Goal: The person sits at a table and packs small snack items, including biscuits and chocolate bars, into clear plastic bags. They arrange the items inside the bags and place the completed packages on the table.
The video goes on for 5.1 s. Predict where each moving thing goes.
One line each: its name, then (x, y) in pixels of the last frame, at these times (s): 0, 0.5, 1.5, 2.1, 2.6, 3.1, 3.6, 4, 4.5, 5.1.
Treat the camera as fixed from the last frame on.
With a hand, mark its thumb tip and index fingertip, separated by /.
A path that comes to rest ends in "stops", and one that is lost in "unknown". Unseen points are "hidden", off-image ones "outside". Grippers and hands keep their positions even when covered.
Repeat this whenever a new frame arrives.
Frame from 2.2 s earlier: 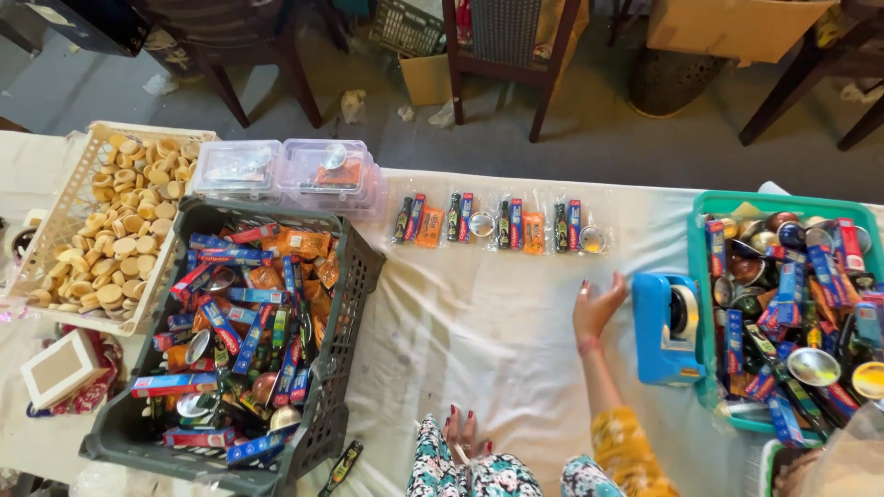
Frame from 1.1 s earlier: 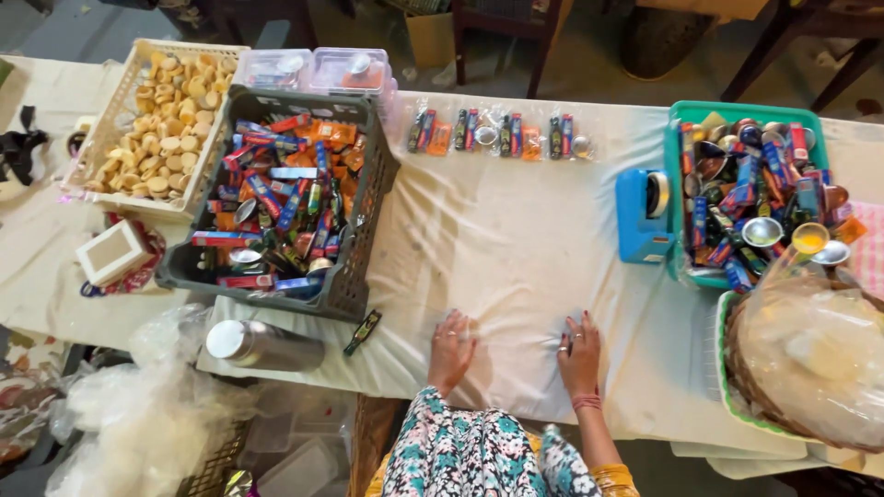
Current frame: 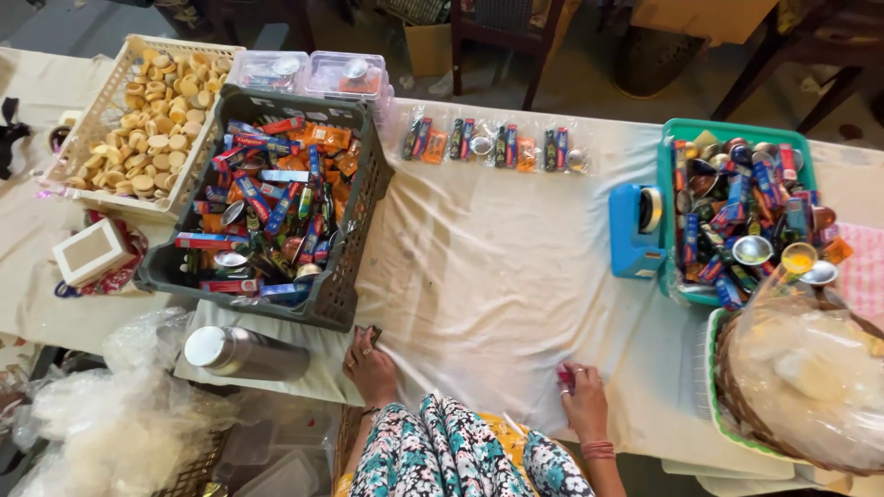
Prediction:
small dark green bottle-shaped item: (372, 335) (405, 313) (420, 325) (420, 325) (420, 325) (420, 325) (425, 321) (466, 329) stops
small red and blue box: (309, 239) (309, 239) (309, 239) (294, 201) (311, 206) (471, 317) (483, 334) stops
red patterned cloth: (566, 377) (575, 336) (558, 340) stops
left hand: (376, 348)/(369, 327) (408, 323)/(398, 304) (324, 241)/(290, 240) (312, 211)/(290, 214) (323, 215)/(305, 205) (477, 331)/(466, 312) (438, 334)/(413, 327) (456, 296)/(435, 272) (344, 216)/(329, 204) (340, 169)/(334, 163)
right hand: (558, 382)/(570, 360) (576, 332)/(569, 318) (558, 337)/(561, 314) stops

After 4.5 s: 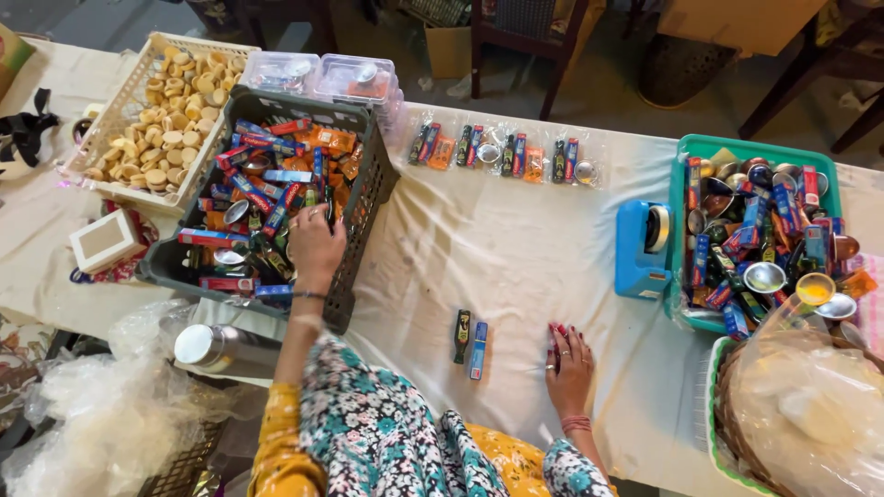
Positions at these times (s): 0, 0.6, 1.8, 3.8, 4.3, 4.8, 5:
small orange snack packet: hidden hidden (506, 365) (451, 342) stops
red patterned cloth: (555, 351) (555, 351) (555, 351) (565, 332) (585, 328) (571, 336) (569, 335)
left hand: (339, 219)/(324, 206) (340, 170)/(334, 164) (510, 355)/(514, 344) unknown
right hand: (552, 352)/(557, 328) (552, 348)/(558, 324) (552, 356)/(559, 334) (561, 305)/(565, 304) (599, 302)/(596, 308) (572, 316)/(579, 306) (572, 315)/(573, 306)

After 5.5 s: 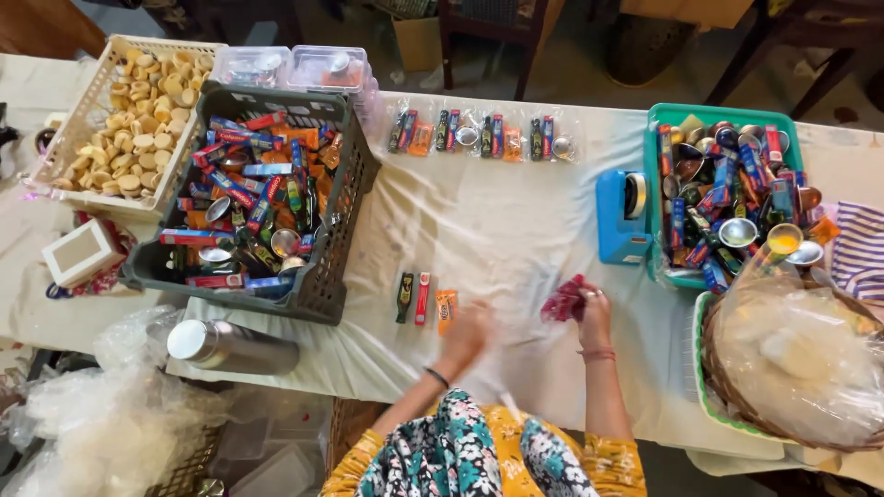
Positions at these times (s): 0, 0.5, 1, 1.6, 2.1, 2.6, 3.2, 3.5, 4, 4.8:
small dark green bottle-shaped item: (403, 295) (392, 293) (469, 296) (491, 344) (489, 316) (510, 328) (513, 329) (511, 302) (502, 301) (491, 292)
red patterned cloth: (565, 300) (522, 315) (483, 307) (503, 308) (487, 314) (525, 316) (528, 311) (509, 305) (506, 322) (501, 302)
left hand: (494, 327)/(490, 319) (400, 306)/(380, 302) (473, 315)/(475, 314) (486, 307)/(508, 322) (530, 339)/(484, 294) (510, 336)/(498, 322) (514, 341)/(501, 349) (518, 331)/(518, 359) (481, 318)/(473, 295) (500, 326)/(504, 321)
right hand: (583, 288)/(580, 281) (541, 299)/(536, 297) (499, 311)/(489, 299) (508, 314)/(501, 301) (511, 315)/(507, 305) (543, 308)/(527, 304) (549, 302)/(526, 300) (530, 309)/(509, 309) (519, 319)/(508, 324) (514, 318)/(508, 303)

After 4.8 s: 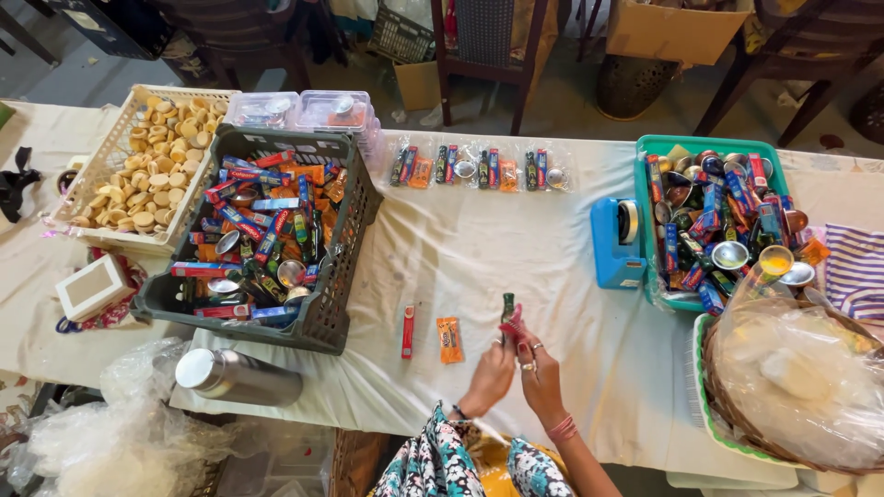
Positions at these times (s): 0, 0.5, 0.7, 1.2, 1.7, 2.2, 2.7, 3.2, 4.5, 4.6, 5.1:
small dark green bottle-shaped item: (507, 316) (537, 368) (542, 368) (529, 334) (567, 330) stops
small orange snack packet: (449, 340) (449, 340) (449, 340) (449, 340) (446, 330) (489, 348) (495, 345) (495, 335) (498, 313) (501, 313) (487, 330)
red patterned cloth: (514, 327) (550, 352) (552, 354) (529, 343) (586, 330) (499, 329) (498, 313) (507, 314) (472, 333) (470, 329) (486, 315)
left hand: (513, 352)/(516, 347) (542, 389)/(526, 391) (537, 375)/(534, 399) (502, 349)/(490, 358) (451, 356)/(443, 326) (488, 337)/(495, 329) (475, 314)/(510, 305) (465, 307)/(508, 299) (458, 310)/(496, 301) (460, 311)/(498, 300) (460, 316)/(493, 305)
right hand: (527, 343)/(521, 328) (565, 337)/(553, 333) (571, 336)/(551, 332) (542, 336)/(523, 342) (582, 334)/(580, 327) (503, 347)/(504, 315) (498, 335)/(500, 302) (503, 333)/(508, 302) (481, 354)/(480, 317) (478, 353)/(476, 315) (484, 346)/(484, 306)

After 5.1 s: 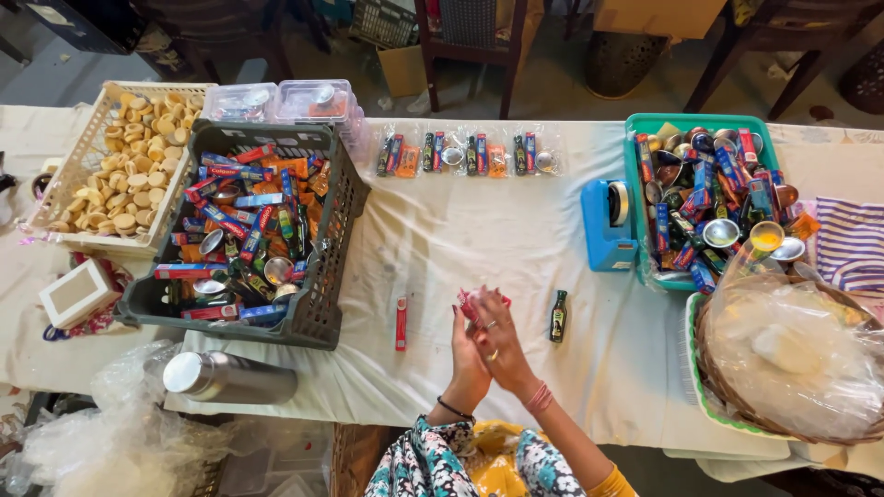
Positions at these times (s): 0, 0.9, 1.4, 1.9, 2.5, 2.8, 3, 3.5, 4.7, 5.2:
small orange snack packet: (478, 320) (487, 330) (461, 298) (469, 292) (468, 304) (465, 295) (477, 332) (476, 326) (502, 335) (501, 337)
red patterned cloth: (475, 305) (501, 297) (457, 333) (459, 324) (467, 311) (462, 314) (472, 301) (483, 301) (514, 319) (511, 316)
left hand: (450, 307)/(483, 294) (449, 309)/(482, 295) (425, 304)/(458, 284) (443, 301)/(464, 279) (472, 313)/(481, 297) (435, 301)/(470, 291) (443, 303)/(481, 293) (442, 301)/(477, 290) (503, 330)/(501, 329) (502, 324)/(489, 308)
right hand: (475, 336)/(474, 296) (488, 330)/(492, 292) (471, 359)/(460, 315) (470, 346)/(467, 305) (485, 334)/(479, 308) (479, 340)/(468, 320) (483, 336)/(474, 310) (491, 329)/(484, 311) (518, 312)/(513, 320) (523, 313)/(508, 321)

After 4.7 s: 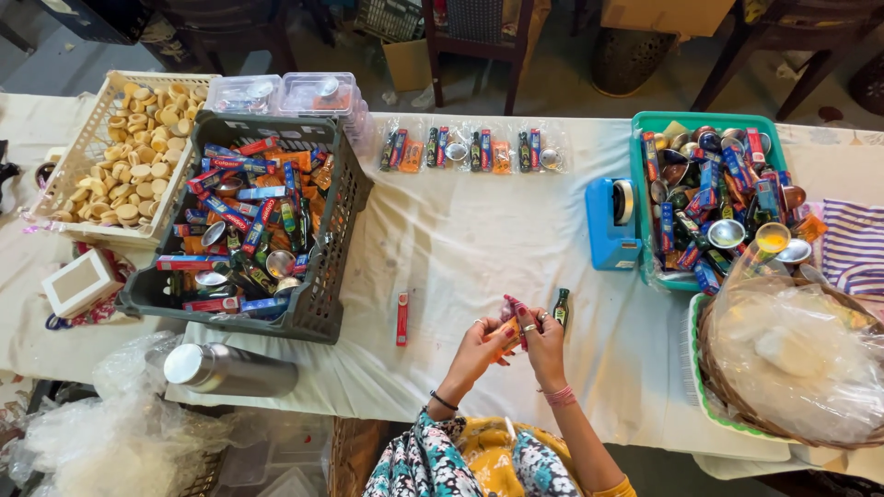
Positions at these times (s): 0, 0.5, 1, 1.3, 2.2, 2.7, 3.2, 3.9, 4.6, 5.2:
small orange snack packet: (506, 334) (504, 336) (480, 317) (477, 297) (497, 313) (480, 306) (475, 315) (474, 316) (500, 348) (505, 325)
red patterned cloth: (518, 318) (515, 315) (488, 305) (490, 312) (504, 304) (489, 306) (492, 335) (524, 315) (522, 321) (515, 312)
left hand: (506, 328)/(504, 328) (505, 322)/(492, 307) (485, 316)/(483, 312) (479, 303)/(474, 286) (507, 316)/(497, 291) (499, 311)/(478, 289) (467, 302)/(474, 284) (478, 312)/(477, 305) (502, 334)/(496, 323) (511, 331)/(504, 314)
right hand: (522, 311)/(517, 319) (527, 312)/(511, 320) (495, 329)/(490, 307) (493, 341)/(489, 316) (508, 332)/(502, 313) (495, 343)/(486, 327) (498, 329)/(487, 332) (536, 318)/(520, 319) (524, 318)/(513, 324) (519, 324)/(505, 329)

